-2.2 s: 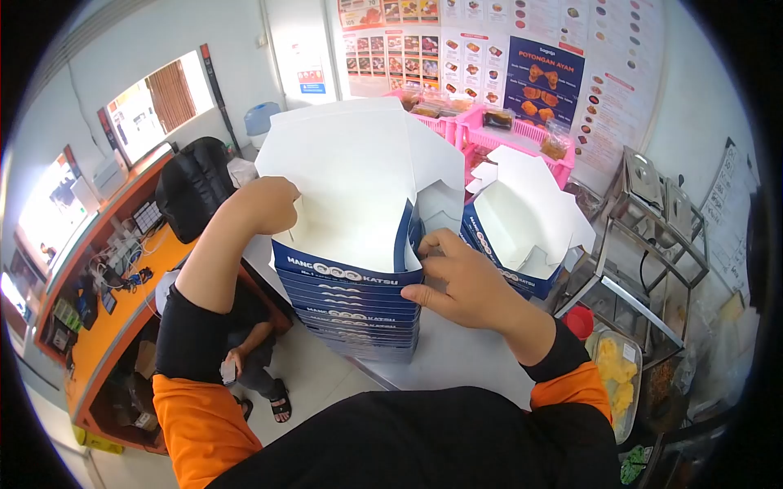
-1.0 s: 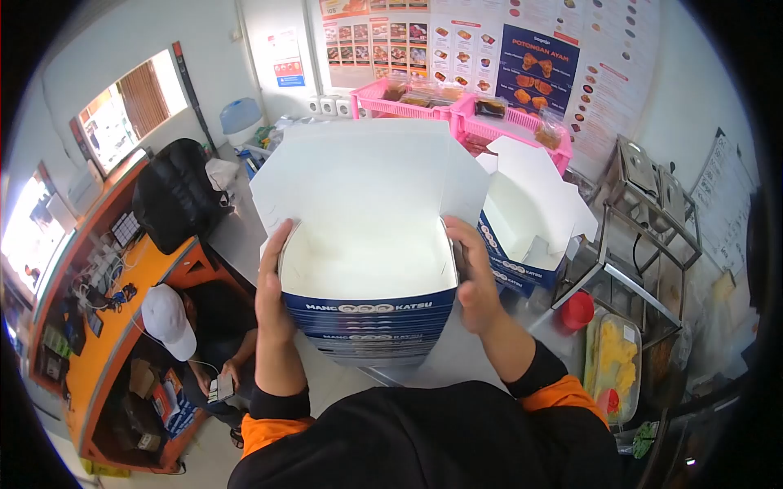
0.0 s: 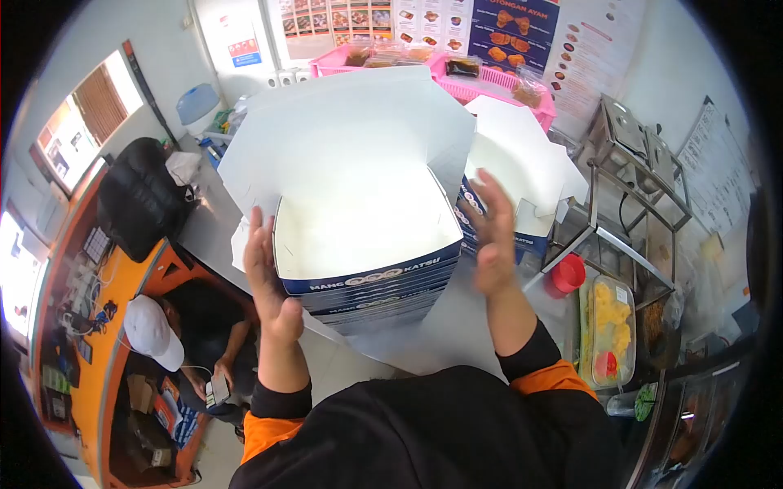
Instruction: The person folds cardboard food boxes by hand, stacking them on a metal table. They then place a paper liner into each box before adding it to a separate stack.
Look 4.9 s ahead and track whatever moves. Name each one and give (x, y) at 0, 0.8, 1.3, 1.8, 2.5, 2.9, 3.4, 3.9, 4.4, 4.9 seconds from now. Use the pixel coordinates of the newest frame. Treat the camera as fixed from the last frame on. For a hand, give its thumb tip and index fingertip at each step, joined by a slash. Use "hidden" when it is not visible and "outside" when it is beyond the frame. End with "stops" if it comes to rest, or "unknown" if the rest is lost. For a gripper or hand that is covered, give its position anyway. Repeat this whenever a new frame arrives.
blue and white cardboard food box: (520, 177) (436, 158) (340, 134) (331, 168) (347, 192) (341, 199) (345, 290) stops
blue and white cardboard food box: hidden (520, 188) (520, 188) (520, 188) (520, 188) (520, 188) (508, 189) (542, 143) (383, 116) (326, 156)
left hand: (299, 306)/(261, 226) (419, 175)/(332, 85) (271, 198)/(261, 185) (242, 212)/(240, 197) (251, 247)/(282, 217) (250, 269)/(277, 256) (213, 301)/(233, 220) (400, 239)/(316, 114) (260, 167)/(246, 106) (219, 209)/(233, 182)
right hand: (491, 253)/(483, 181) (510, 275)/(490, 268) (491, 165)/(447, 167) (435, 245)/(451, 241) (427, 206)/(418, 203) (434, 217)/(424, 216) (493, 220)/(497, 197) (565, 253)/(564, 247) (529, 153)/(470, 137) (436, 237)/(440, 223)

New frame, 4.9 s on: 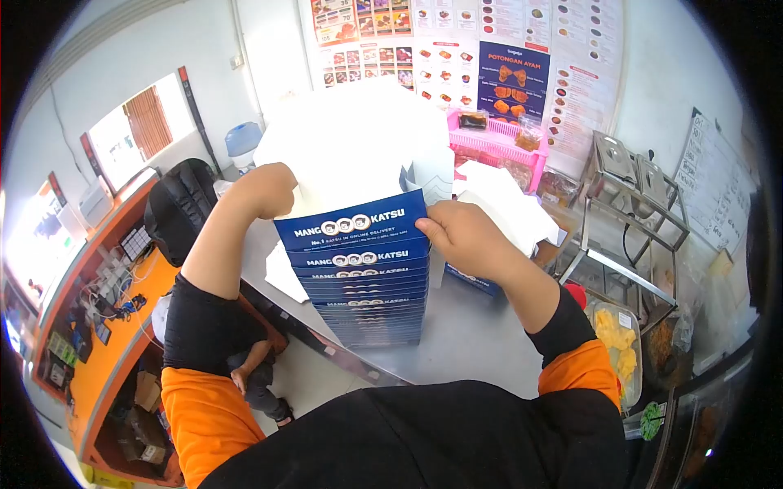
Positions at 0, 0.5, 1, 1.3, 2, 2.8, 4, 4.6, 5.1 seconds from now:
blue and white cardboard food box: (351, 174) (355, 185) (350, 189) (352, 190) (343, 257) (343, 257) (343, 257) (343, 257) hidden
blue and white cardboard food box: (502, 214) (502, 214) (502, 214) (502, 214) (535, 165) (361, 137) (345, 185) (339, 182) (340, 194)
left hand: (273, 207)/(284, 193) (294, 199)/(290, 190) (287, 228)/(308, 221) (284, 228)/(307, 220) (277, 240)/(290, 175) (315, 177)/(301, 151) (277, 209)/(289, 198) (278, 240)/(294, 207) (293, 263)/(294, 233)
right hand: (417, 225)/(426, 223) (408, 193)/(405, 179) (413, 214)/(404, 212) (416, 209)/(407, 201) (519, 207)/(517, 205) (453, 155)/(443, 140) (403, 211)/(395, 211) (408, 228)/(409, 191) (417, 234)/(407, 214)

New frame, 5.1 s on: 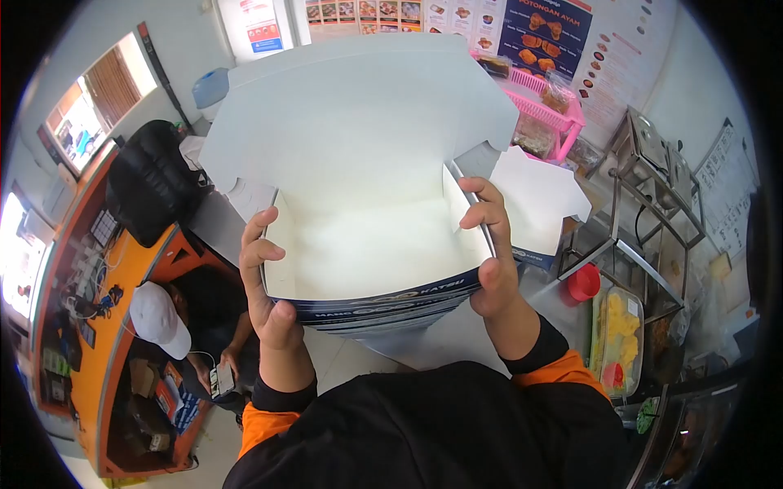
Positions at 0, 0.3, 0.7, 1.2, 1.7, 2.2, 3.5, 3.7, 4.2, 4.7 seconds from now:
blue and white cardboard food box: (369, 208) (374, 207) (416, 314) (416, 314) (416, 314) (416, 314) hidden hidden hidden hidden
blue and white cardboard food box: (533, 210) (533, 210) (523, 212) (585, 177) (373, 125) (353, 161) (349, 193) (342, 206) (353, 199) (352, 231)
blue and white cardboard food box: hidden hidden hidden (530, 204) (530, 204) (530, 204) (530, 204) (530, 204) (530, 204) (510, 206)
left hand: (288, 303)/(281, 246) (288, 299)/(284, 237) (258, 369)/(208, 254) (484, 164)/(408, 103) (266, 180)/(256, 159) (248, 197)/(234, 174) (250, 201)/(240, 207) (238, 194)/(253, 194) (248, 283)/(279, 263) (214, 370)/(234, 273)
right hand: (484, 261)/(460, 217) (476, 255)/(459, 214) (530, 265)/(532, 253) (609, 301)/(607, 303) (525, 190)/(492, 145) (474, 258)/(462, 206) (437, 251)/(464, 247) (442, 255)/(462, 248) (472, 227)/(471, 221) (492, 253)/(496, 244)

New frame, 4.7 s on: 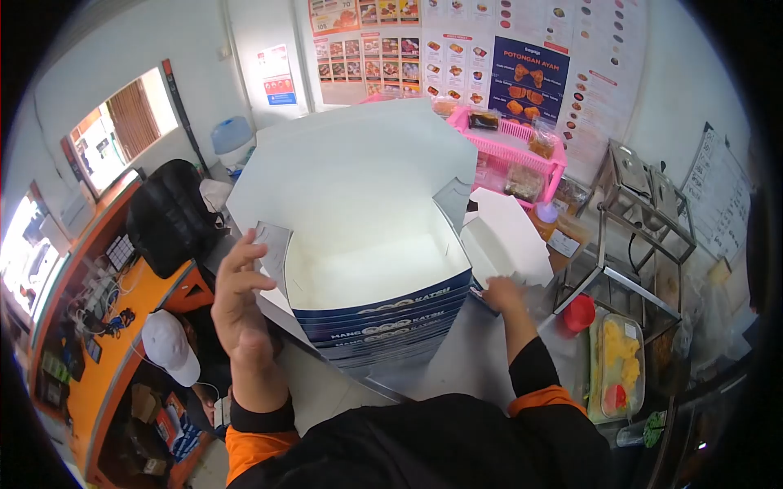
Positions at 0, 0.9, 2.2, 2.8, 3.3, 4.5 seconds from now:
blue and white cardboard food box: (502, 248) (565, 252) (343, 205) (351, 228) (349, 247) (369, 242)
left hand: (252, 348)/(271, 285) (535, 291)/(451, 192) (250, 225)/(256, 220) (256, 239)/(265, 236) (270, 245)/(268, 242) (295, 329)/(294, 282)
right hand: (487, 292)/(491, 284) (610, 349)/(615, 347) (451, 302)/(458, 291) (424, 276)/(417, 256) (426, 290)/(425, 286) (500, 279)/(518, 254)

